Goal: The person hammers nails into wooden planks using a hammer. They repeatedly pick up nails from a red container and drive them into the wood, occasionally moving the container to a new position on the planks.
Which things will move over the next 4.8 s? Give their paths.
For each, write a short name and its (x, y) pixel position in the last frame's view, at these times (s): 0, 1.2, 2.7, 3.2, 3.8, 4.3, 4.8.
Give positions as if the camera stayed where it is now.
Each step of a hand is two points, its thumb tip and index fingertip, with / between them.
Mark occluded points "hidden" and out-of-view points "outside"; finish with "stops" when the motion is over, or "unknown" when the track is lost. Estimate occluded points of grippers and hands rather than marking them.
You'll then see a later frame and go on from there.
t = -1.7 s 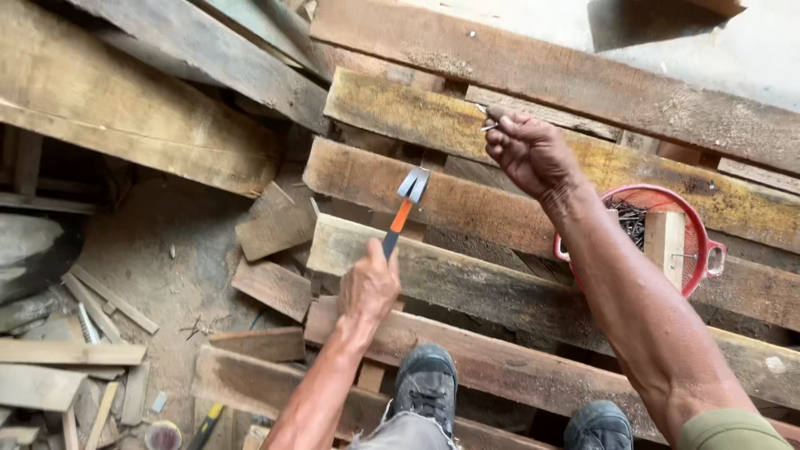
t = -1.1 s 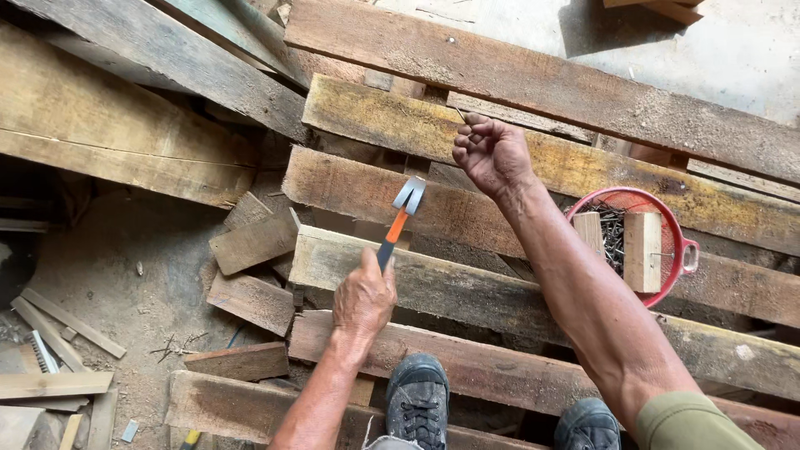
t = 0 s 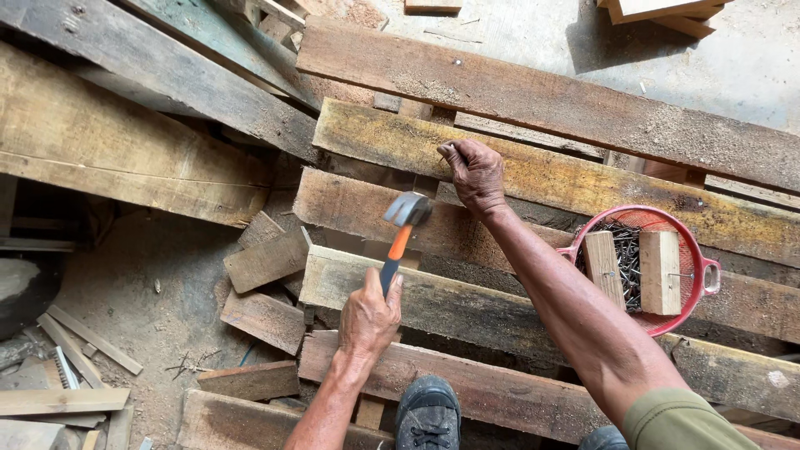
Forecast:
claw hammer with orange and blue handle: (400, 240) (410, 176) (404, 183) (388, 186) (425, 147) (430, 144) (418, 145)
small bunch of nails: (448, 149) (452, 143) (476, 137) (447, 122) hidden hidden hidden
left hand: (397, 277)/(385, 288) (422, 232)/(409, 227) (407, 231)/(387, 235) (389, 230)/(383, 242) (415, 195)/(406, 198) (417, 195)/(405, 198) (416, 199)/(398, 200)
right hand: (443, 144)/(442, 148) (454, 160)/(442, 142) (480, 122)/(476, 131) (442, 122)/(440, 116) (440, 126)/(434, 126) (465, 144)/(473, 115) (470, 141)/(472, 121)

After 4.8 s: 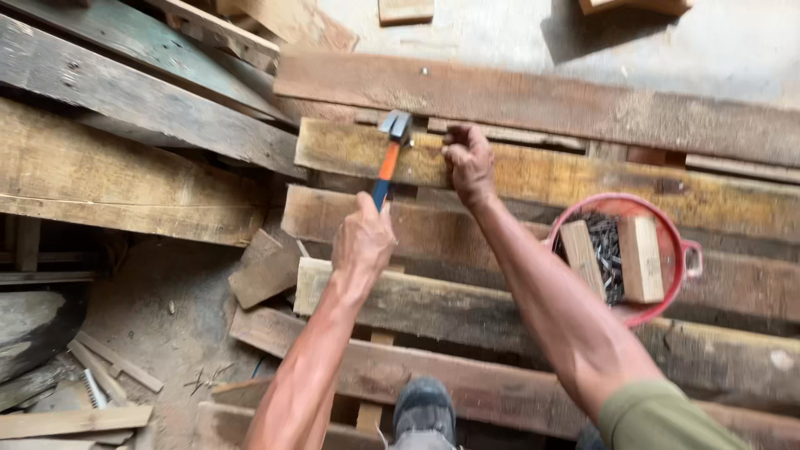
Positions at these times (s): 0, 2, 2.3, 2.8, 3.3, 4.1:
claw hammer with orange and blue handle: (390, 160) (554, 211) (756, 203) (792, 286) (737, 287) (702, 283)
red plastic basket of nails: (618, 259) outside outside outside stops
left hand: (392, 211)/(377, 213) (542, 274)/(514, 267) (729, 261)/(696, 260) (776, 328)/(754, 308) (719, 318)/(705, 289) (666, 299)/(652, 281)
right hand: (445, 150)/(446, 131) outside outside outside outside outside

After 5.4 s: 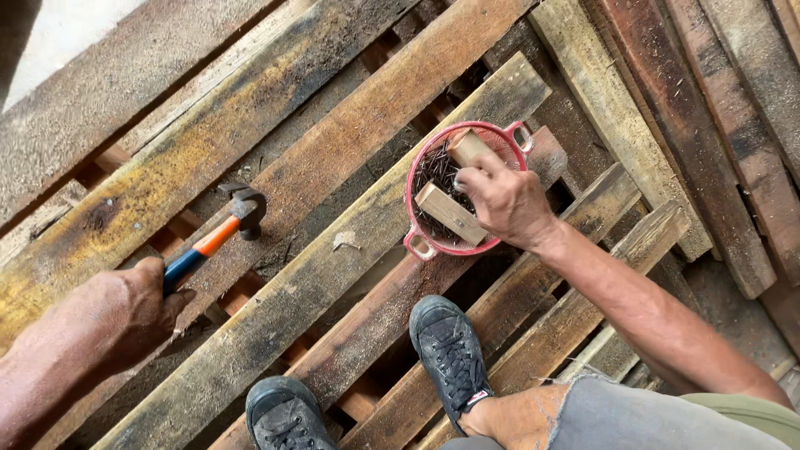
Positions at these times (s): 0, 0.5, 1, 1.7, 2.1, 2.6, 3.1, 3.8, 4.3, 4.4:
claw hammer with orange and blue handle: (218, 236) (209, 239) (216, 242) (255, 162) outside outside outside outside outside outside
small bunch of nails: hidden (511, 177) (483, 30) outside outside outside outside (441, 39) (442, 12) (432, 23)
left hand: (188, 301)/(148, 298) (181, 296)/(147, 295) (163, 310)/(186, 289) (264, 219)/(239, 228) (330, 37)/(323, 51) (338, 28)/(332, 34) (342, 19)/(326, 32) (321, 26)/(306, 35) (339, 19)/(318, 33) outside/(333, 8)
right hand: (473, 182)/(466, 182) (517, 169)/(506, 174) (487, 33)/(481, 37) outside outside outside outside (439, 28)/(431, 20) outside (437, 4)/(432, 8)

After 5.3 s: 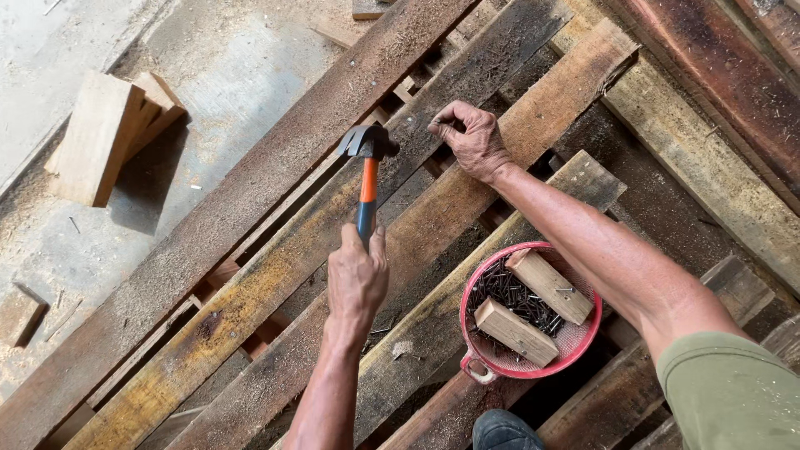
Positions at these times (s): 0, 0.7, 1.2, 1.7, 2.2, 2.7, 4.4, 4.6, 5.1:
claw hammer with orange and blue handle: (369, 181) (403, 161) (394, 181) (415, 162) (404, 161) (412, 184) (433, 198) (399, 166) (437, 197)
small bunch of nails: (434, 126) (440, 122) (503, 121) (492, 112) (475, 142) (465, 161) hidden (460, 169) hidden
left hand: (378, 227)/(374, 241) (412, 214)/(404, 221) (411, 213)/(402, 202) (413, 218)/(399, 223) (406, 224)/(391, 232) (414, 244)/(405, 255) (427, 247)/(414, 256) (411, 238)/(403, 239) (442, 244)/(430, 248)
right hand: (427, 123)/(432, 122) (431, 128)/(436, 120) (502, 114)/(496, 114) (499, 123)/(494, 122) (470, 151)/(471, 144) (463, 165)/(461, 161) (485, 161)/(504, 109) (488, 159)/(501, 107) (487, 161)/(509, 108)

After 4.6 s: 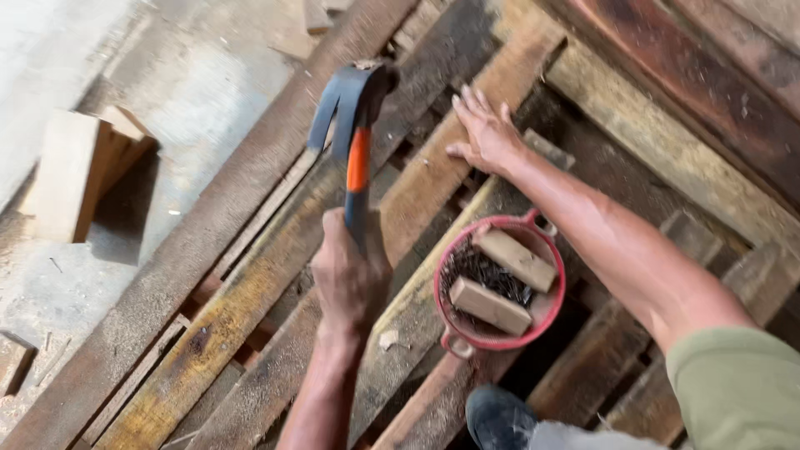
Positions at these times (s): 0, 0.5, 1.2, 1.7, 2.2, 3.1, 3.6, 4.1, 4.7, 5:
claw hammer with orange and blue handle: (358, 156) (398, 183) (385, 209) (384, 212) (378, 217) (370, 220) (374, 218) (374, 218) (375, 219) (404, 203)
red plastic basket of nails: (499, 281) (499, 281) (526, 300) (590, 321) (564, 320) (683, 333) stops
steel nail: hidden hidden hidden hidden hidden hidden hidden (531, 206) (455, 167) (453, 170)
left hand: (376, 221)/(370, 224) (408, 226)/(398, 231) (394, 253)/(376, 264) (392, 256)/(376, 267) (386, 261)/(377, 272) (376, 261)/(368, 269) (383, 261)/(371, 271) (383, 260)/(373, 270) (389, 259)/(377, 274) (413, 249)/(401, 260)
right hand: (449, 148)/(455, 99) (447, 150)/(463, 99) (573, 291)/(559, 269) (661, 322)/(627, 281) (618, 350)/(610, 336) (694, 328)/(689, 313) (683, 310)/(678, 313) (539, 208)/(536, 182) (449, 167)/(449, 164) (449, 169)/(450, 170)

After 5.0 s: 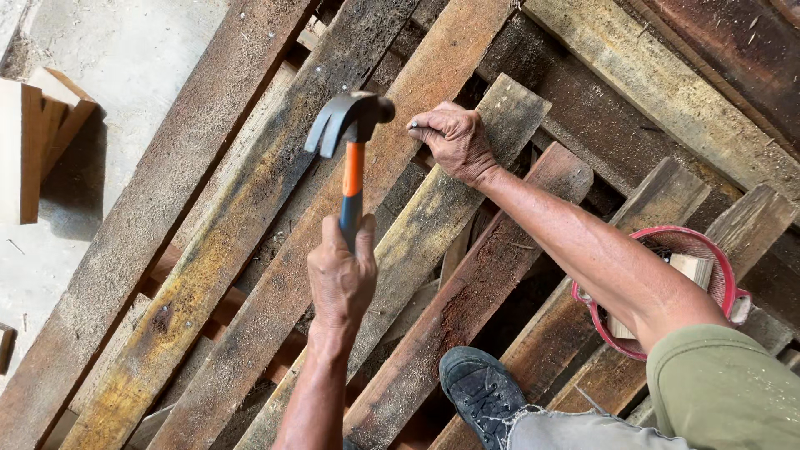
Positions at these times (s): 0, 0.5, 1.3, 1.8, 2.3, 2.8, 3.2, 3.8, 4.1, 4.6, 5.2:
claw hammer with orange and blue handle: (354, 169) (381, 171) (347, 151) (358, 160) (382, 160) (376, 166) (372, 160) (380, 165) (376, 165) (374, 166) (385, 233)
steel nail: hidden hidden hidden hidden hidden hidden hidden (698, 275) (661, 250) (599, 208) (522, 156)
left hand: (366, 220)/(357, 232) (386, 223)/(376, 229) (364, 207)/(348, 223) (372, 212)/(364, 215) (363, 210)/(357, 224) (365, 216)/(345, 221) (369, 215)/(353, 220) (380, 216)/(359, 222) (376, 214)/(353, 225) (375, 214)/(352, 227) (396, 279)/(385, 293)
right hand: (407, 126)/(409, 126) (413, 125)/(411, 126) (453, 104)/(435, 88) (457, 94)/(434, 78) (647, 243)/(646, 232) (649, 294)/(645, 283) (666, 279)/(658, 288) (713, 268)/(702, 263) (671, 254)/(656, 249) (700, 261)/(688, 260) (514, 161)/(512, 158)

